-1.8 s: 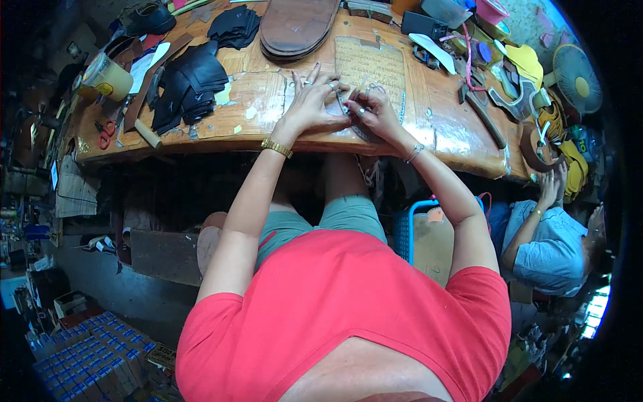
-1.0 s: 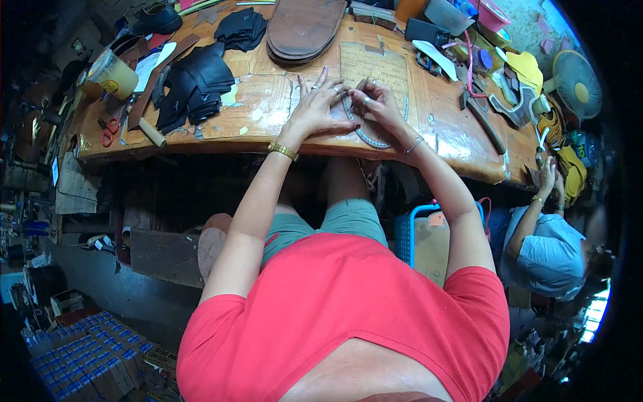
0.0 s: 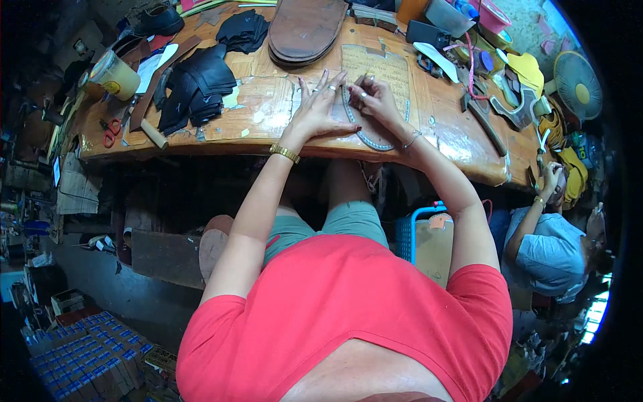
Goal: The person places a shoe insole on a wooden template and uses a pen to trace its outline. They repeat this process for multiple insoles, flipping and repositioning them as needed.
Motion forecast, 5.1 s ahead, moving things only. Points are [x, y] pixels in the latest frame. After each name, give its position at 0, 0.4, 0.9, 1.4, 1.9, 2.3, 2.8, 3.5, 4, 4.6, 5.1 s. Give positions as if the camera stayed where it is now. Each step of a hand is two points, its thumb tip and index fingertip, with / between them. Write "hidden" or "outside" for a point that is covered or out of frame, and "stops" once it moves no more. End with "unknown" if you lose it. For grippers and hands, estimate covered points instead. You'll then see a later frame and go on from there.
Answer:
tan cardboard template with punched edge: [387, 82] [386, 81] [384, 85] [391, 89] [393, 90] [385, 91] [376, 93] [375, 94] [388, 84] [450, 102] [432, 110]
thin marking pen: [360, 86] [361, 82] [349, 87] [354, 77] [359, 73] [352, 74] [426, 70] [423, 93] [439, 96] [475, 129] [475, 145]
brown leather insole piece: hidden hidden hidden hidden hidden hidden hidden hidden [360, 125] [372, 96] [363, 55]
right hand: [349, 91]/[351, 92] [348, 84]/[349, 91] [344, 87]/[345, 87] [349, 80]/[350, 82] [349, 77]/[349, 80] [345, 74]/[348, 77] [421, 66]/[413, 64] [410, 90]/[411, 87] [418, 87]/[430, 80] [467, 121]/[475, 118] [460, 124]/[469, 119]

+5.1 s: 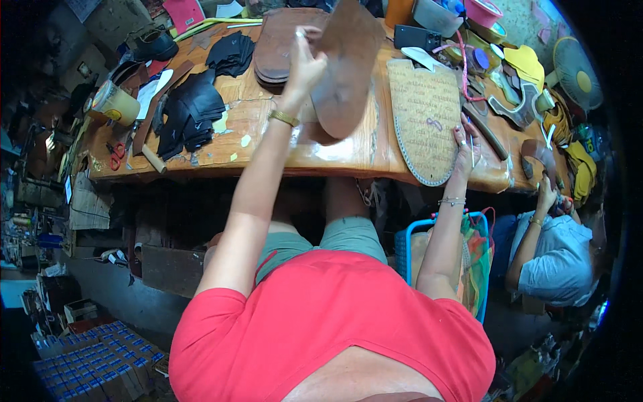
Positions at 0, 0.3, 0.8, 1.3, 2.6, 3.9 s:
tan cardboard template with punched edge: [425, 118] [414, 120] [412, 122] [412, 120] [416, 111] [430, 124]
brown leather insole piece: [345, 68] [287, 40] [290, 45] stops
brown leather insole piece: [213, 269] [213, 269] [213, 269] [213, 269] [176, 265] [346, 131]
left hand: [325, 53]/[318, 30] [265, 27]/[259, 11] [271, 35]/[257, 23] [223, 131]/[216, 113] [154, 266]/[151, 255] [334, 181]/[313, 119]
right hand: [455, 129]/[464, 123] [446, 127]/[455, 119] [445, 127]/[453, 118] [444, 122]/[448, 114] [447, 115]/[452, 107] [455, 133]/[463, 129]

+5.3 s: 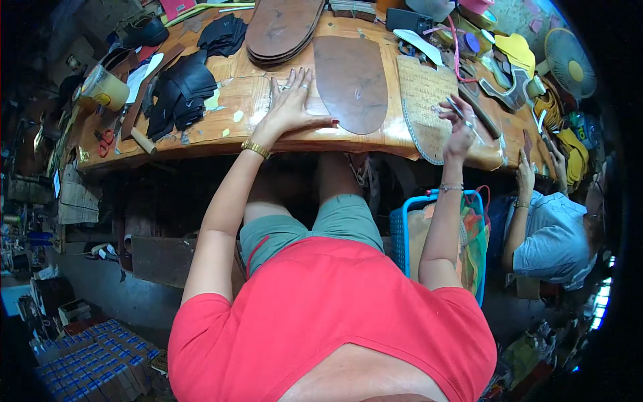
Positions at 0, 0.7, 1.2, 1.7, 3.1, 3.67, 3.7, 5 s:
tan cardboard template with punched edge: [427, 106] [427, 106] [427, 106] [427, 106] [354, 78] stops
thin marking pen: [457, 111] [358, 57] [347, 61] [378, 53] [398, 75] [406, 91] [406, 92] [407, 111]
left hand: [331, 126]/[305, 70] [330, 112]/[317, 64] [333, 111]/[317, 64] [333, 112]/[316, 64] [330, 112]/[322, 65] stops
right hand: [467, 107]/[451, 98] [339, 58]/[342, 62] [333, 64]/[335, 66] [367, 47]/[363, 46] [379, 72]/[389, 68] [386, 94]/[393, 87] [386, 95]/[393, 87] [382, 112]/[394, 101]

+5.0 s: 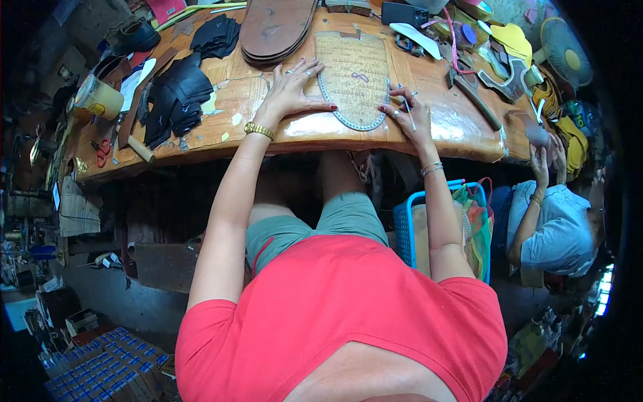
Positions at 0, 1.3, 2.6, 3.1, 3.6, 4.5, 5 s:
thin marking pen: [407, 107] [406, 106] [409, 94] [387, 33] [341, 18] [327, 20] [348, 21]
left hand: [332, 112]/[321, 66] [330, 111]/[320, 65] [363, 78]/[349, 53] [366, 81]/[365, 55] stops
right hand: [382, 108]/[393, 97] [380, 110]/[393, 98] [395, 95]/[395, 90] [376, 24]/[368, 30] [328, 21]/[325, 24] [316, 27]/[321, 28] [340, 29]/[342, 28]

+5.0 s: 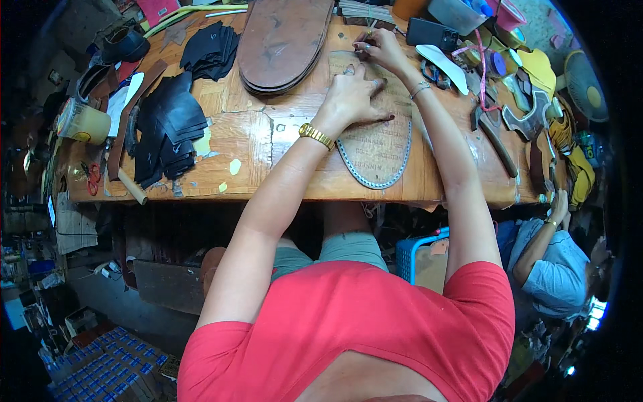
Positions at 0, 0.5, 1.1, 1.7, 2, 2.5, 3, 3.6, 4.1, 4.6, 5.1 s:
thin marking pen: [366, 35] [369, 45] [391, 47] [394, 42] [410, 45] [447, 89] [425, 110] [427, 112] [428, 117] [425, 116] [419, 120]
left hand: [389, 117]/[379, 83] [386, 118]/[374, 84] [387, 117]/[381, 83] [388, 119]/[383, 80] [390, 119]/[381, 79] [384, 129]/[381, 78] [379, 135]/[383, 77] stops
right hand: [355, 44]/[358, 42] [356, 55]/[360, 52] [381, 56]/[383, 55] [383, 47]/[384, 47] [400, 53]/[401, 55] [433, 88]/[427, 90] [418, 107]/[413, 110] [420, 109]/[414, 115] [425, 111]/[417, 115] [421, 117]/[414, 118] [413, 122]/[412, 121]

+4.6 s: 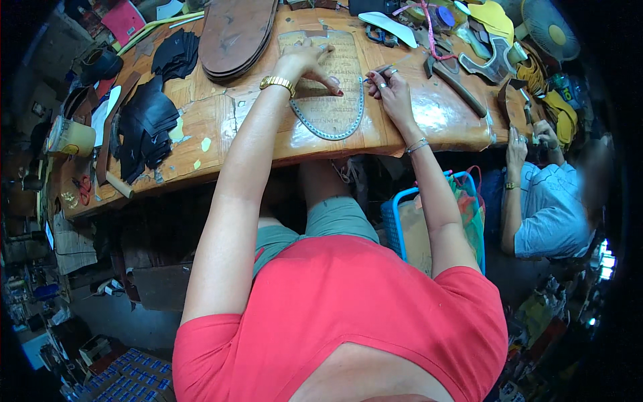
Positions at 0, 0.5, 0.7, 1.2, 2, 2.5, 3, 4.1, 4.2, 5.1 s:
thin marking pen: [378, 73] [372, 77] [379, 77] [382, 75] [378, 88] [380, 91] [372, 103] [376, 101] [368, 105] [370, 108]
right hand: [374, 74]/[368, 77] [366, 79]/[366, 80] [372, 79]/[370, 82] [369, 84]/[369, 86] [368, 91]/[367, 93] [370, 97]/[369, 98] [366, 104]/[367, 104] [369, 101]/[367, 104] [361, 106]/[363, 102] [363, 110]/[362, 111]

